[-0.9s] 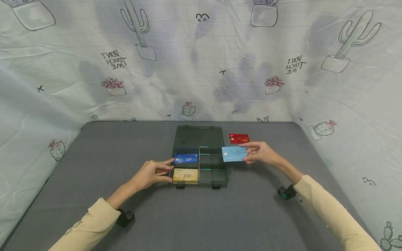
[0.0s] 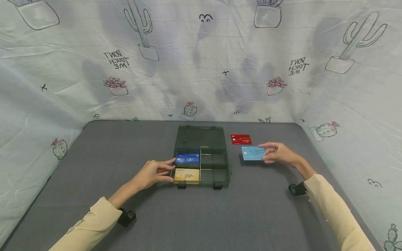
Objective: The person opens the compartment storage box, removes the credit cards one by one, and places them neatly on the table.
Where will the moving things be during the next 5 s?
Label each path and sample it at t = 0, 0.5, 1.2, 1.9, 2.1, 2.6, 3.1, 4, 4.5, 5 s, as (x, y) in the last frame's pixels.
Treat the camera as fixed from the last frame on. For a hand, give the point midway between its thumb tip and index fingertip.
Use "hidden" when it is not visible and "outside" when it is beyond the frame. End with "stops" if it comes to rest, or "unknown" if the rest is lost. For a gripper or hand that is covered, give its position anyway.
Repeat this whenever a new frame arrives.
light blue VIP card: (254, 153) (251, 154) (248, 153) stops
right hand: (260, 154) (257, 154) (254, 152) (252, 152) (252, 153) (251, 153) (251, 154) (252, 154) (257, 146) (254, 144)

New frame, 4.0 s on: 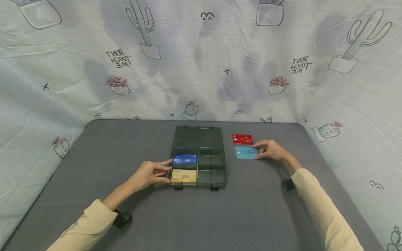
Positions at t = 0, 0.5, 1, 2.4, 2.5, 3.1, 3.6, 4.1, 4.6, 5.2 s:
right hand: (253, 154) (258, 145) (255, 144) (194, 175) (191, 175) (190, 180) (190, 182) (189, 170) (192, 168) (188, 168)

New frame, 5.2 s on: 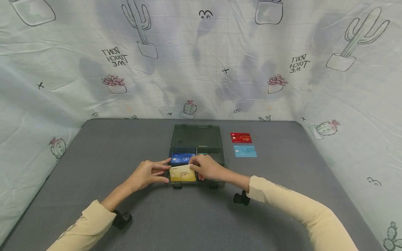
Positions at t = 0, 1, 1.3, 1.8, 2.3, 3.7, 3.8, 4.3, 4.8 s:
yellow card: (183, 173) (195, 171) (202, 168) (222, 171) (242, 171) (252, 167) stops
right hand: (186, 168) (197, 171) (205, 169) (227, 171) (246, 173) (258, 168) (257, 167) stops

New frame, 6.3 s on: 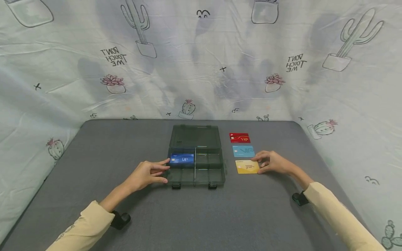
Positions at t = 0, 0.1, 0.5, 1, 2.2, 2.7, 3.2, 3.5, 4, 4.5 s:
right hand: (254, 168) (254, 168) (253, 167) (254, 167) (212, 155) (193, 155) (186, 154) (188, 158) (187, 161) (188, 163)

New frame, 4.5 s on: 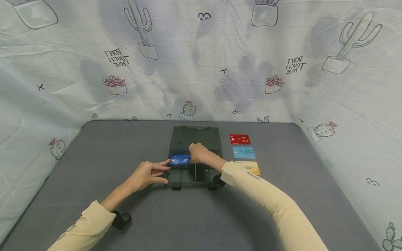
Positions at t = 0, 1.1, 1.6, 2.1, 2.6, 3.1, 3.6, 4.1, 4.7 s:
dark blue VIP card: (182, 160) (181, 159) (181, 157) (184, 157) (188, 156) (195, 154) (202, 159) (213, 165) (228, 175)
right hand: (189, 163) (188, 155) (183, 156) (186, 158) (191, 155) (199, 153) (207, 157) (219, 164) (233, 174)

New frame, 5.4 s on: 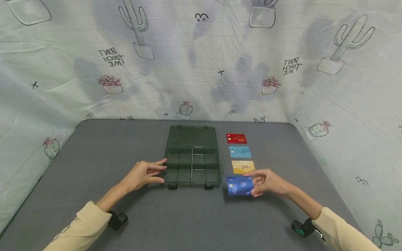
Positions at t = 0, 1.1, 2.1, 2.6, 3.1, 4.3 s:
dark blue VIP card: (241, 185) (256, 194) (251, 187) stops
right hand: (246, 185) (263, 193) (259, 187) (257, 186) (255, 187) (254, 189)

